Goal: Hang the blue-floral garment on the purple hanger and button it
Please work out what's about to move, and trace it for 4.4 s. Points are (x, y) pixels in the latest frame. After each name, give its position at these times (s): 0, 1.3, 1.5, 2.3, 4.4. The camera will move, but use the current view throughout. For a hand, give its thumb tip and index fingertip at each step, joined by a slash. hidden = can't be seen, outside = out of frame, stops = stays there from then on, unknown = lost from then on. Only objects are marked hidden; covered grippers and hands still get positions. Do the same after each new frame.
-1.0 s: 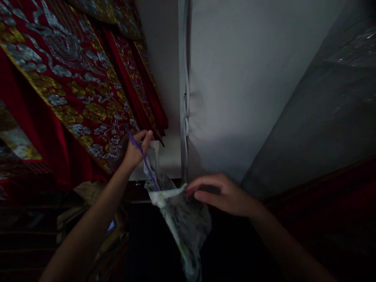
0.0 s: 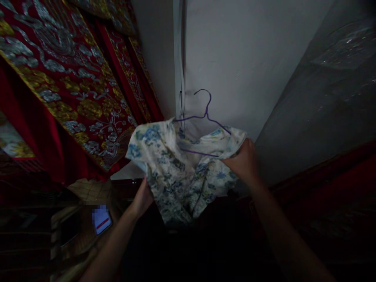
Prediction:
white garment with blue flowers: (182, 174) (176, 170) (174, 171) (190, 170) (176, 204)
purple wire hanger: (204, 129) (188, 126) stops
right hand: (216, 154)/(231, 140) (188, 177)/(190, 186) (187, 180)/(189, 192) (192, 179)/(192, 193) (196, 199)/(178, 203)

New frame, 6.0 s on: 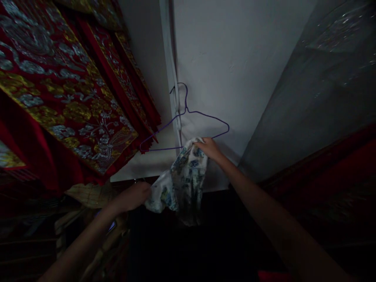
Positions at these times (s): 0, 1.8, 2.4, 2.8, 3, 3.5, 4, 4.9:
white garment with blue flowers: (185, 182) (188, 165) (199, 153) (176, 209) (155, 207) (168, 194) (184, 162) (182, 164)
purple wire hanger: (186, 125) (180, 116) (206, 91) (165, 138) (152, 167) (148, 147) (176, 109) (184, 125)
left hand: (156, 191)/(151, 198) (144, 134)/(144, 138) (159, 127)/(160, 118) (171, 146)/(178, 154) (153, 179)/(146, 190) (126, 142)/(130, 141) (181, 171)/(184, 156) (193, 192)/(192, 180)
right hand: (194, 143)/(196, 148) (219, 128)/(216, 125) (258, 114)/(255, 125) (189, 205)/(187, 198) (201, 155)/(197, 139) (205, 138)/(204, 147) (228, 105)/(226, 116) (195, 198)/(192, 193)

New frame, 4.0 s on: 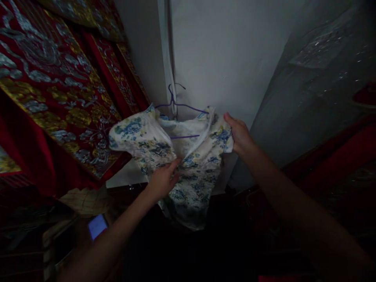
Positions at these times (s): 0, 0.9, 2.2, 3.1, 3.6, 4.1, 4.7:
white garment with blue flowers: (182, 166) (180, 168) (187, 172) (195, 175) (175, 196) (190, 208) (199, 214)
purple wire hanger: (175, 116) (171, 131) stops
left hand: (178, 176)/(182, 161) (191, 196)/(189, 184) (185, 139)/(171, 115) (177, 137)/(160, 121) (144, 173)/(145, 174) (223, 239)/(220, 223) (191, 222)/(194, 220)
right hand: (222, 113)/(220, 123) (192, 202)/(190, 197) (189, 135)/(182, 130) (248, 172)/(248, 168) (201, 179)/(199, 176) unknown

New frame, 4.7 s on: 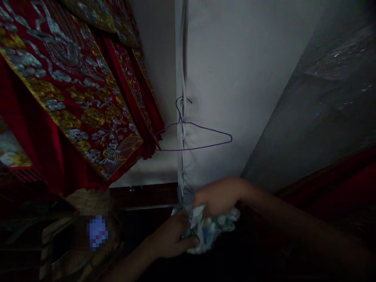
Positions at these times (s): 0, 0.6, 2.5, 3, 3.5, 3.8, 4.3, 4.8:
white garment with blue flowers: (206, 226) (183, 197) (182, 178) (187, 174) (149, 230) (156, 197) (175, 172) (180, 174)
purple wire hanger: (183, 133) (183, 133) (182, 130) (144, 128) (151, 168) (181, 153) (185, 133) (191, 134)
left hand: (196, 233)/(199, 231) (168, 216)/(170, 214) (150, 134)/(145, 147) (155, 130)/(154, 135) (176, 138)/(192, 149) (173, 164)/(177, 169) (172, 198)/(169, 191) (182, 223)/(183, 214)
right hand: (204, 223)/(201, 225) (201, 157)/(201, 159) (229, 142)/(212, 147) (220, 159)/(205, 170) (180, 179)/(186, 149) (200, 174)/(207, 154) (206, 161)/(210, 140) (194, 192)/(195, 203)

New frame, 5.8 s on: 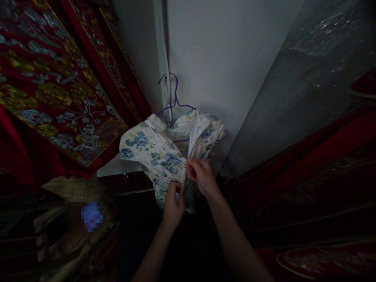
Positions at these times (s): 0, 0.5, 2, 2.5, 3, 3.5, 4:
white garment with blue flowers: (172, 158) (175, 148) (192, 199) (150, 209) (175, 204) (179, 203) (172, 178)
left hand: (183, 189)/(184, 190) (178, 165)/(179, 162) (189, 188)/(189, 194) (189, 198)/(190, 203) (158, 196)/(164, 180) (154, 212)/(158, 211) (158, 191)/(159, 198)
right hand: (188, 157)/(187, 165) (187, 126)/(185, 138) (185, 170)/(183, 184) unknown

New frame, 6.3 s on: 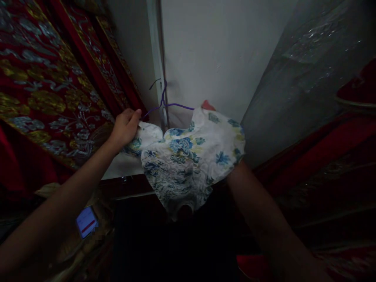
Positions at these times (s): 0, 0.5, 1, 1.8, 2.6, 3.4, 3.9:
white garment with blue flowers: (185, 161) (175, 161) (194, 150) (142, 191) (170, 161) (179, 171) (161, 160)
purple wire hanger: (166, 111) (170, 115) (192, 86) (105, 161) (149, 116) (178, 138) (150, 110)
left hand: (140, 111)/(140, 123) (138, 125)/(138, 124) (148, 100)/(156, 100) (109, 146)/(109, 141) (165, 166)/(166, 159) (181, 198)/(181, 207) (172, 181)/(175, 186)

